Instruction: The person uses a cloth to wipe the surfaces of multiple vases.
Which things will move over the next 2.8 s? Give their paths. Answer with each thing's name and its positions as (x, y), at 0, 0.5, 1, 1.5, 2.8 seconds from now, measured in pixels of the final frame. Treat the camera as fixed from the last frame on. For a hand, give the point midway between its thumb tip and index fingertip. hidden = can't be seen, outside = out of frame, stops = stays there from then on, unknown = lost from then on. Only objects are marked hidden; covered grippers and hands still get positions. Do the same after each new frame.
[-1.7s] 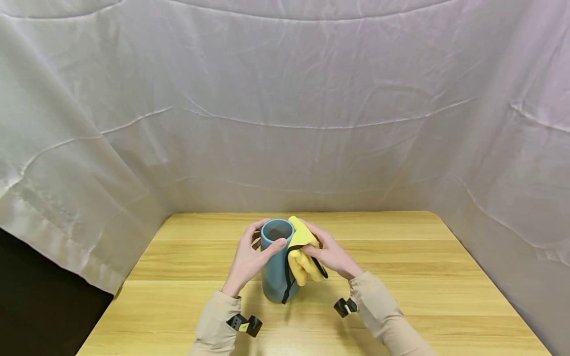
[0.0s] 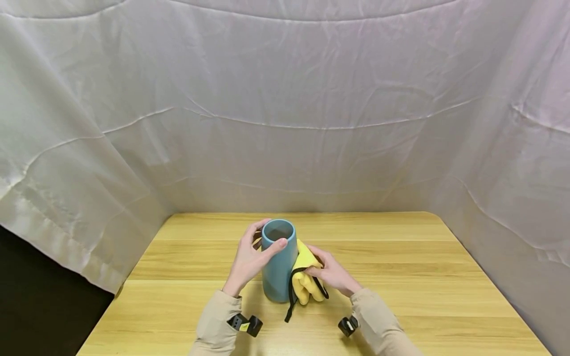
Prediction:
yellow cloth with black trim: (306, 272) (305, 257) (305, 253) (306, 265) hidden
right hand: (301, 257) (299, 240) (298, 236) (300, 251) unknown

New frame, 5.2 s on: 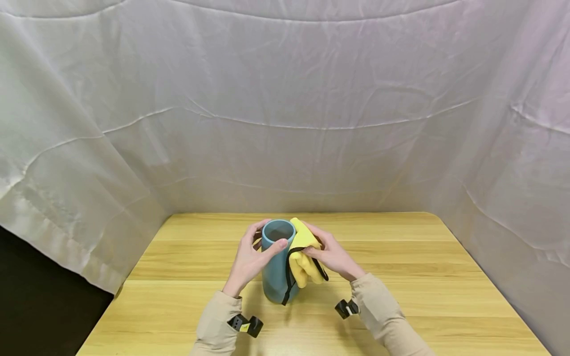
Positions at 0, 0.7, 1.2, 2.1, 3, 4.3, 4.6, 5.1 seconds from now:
yellow cloth with black trim: (305, 252) (307, 269) (307, 270) (305, 253) (307, 271) stops
right hand: (300, 236) (301, 255) (301, 254) (299, 235) (301, 256) stops

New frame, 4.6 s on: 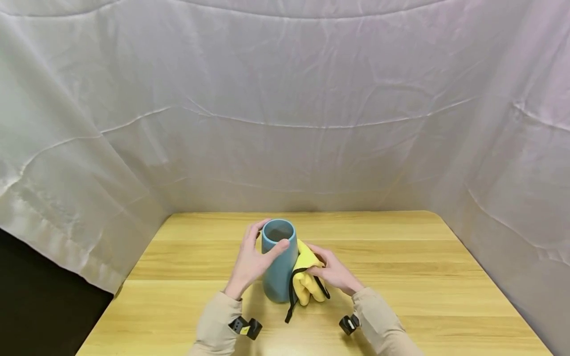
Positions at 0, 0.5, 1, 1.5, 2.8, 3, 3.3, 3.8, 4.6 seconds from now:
yellow cloth with black trim: (307, 272) (307, 271) (307, 271) (307, 271) (305, 265) (307, 271) (307, 272) (307, 271) (304, 252)
right hand: (302, 256) (302, 256) (302, 256) (302, 254) (300, 250) (300, 256) (301, 257) (301, 256) (298, 234)

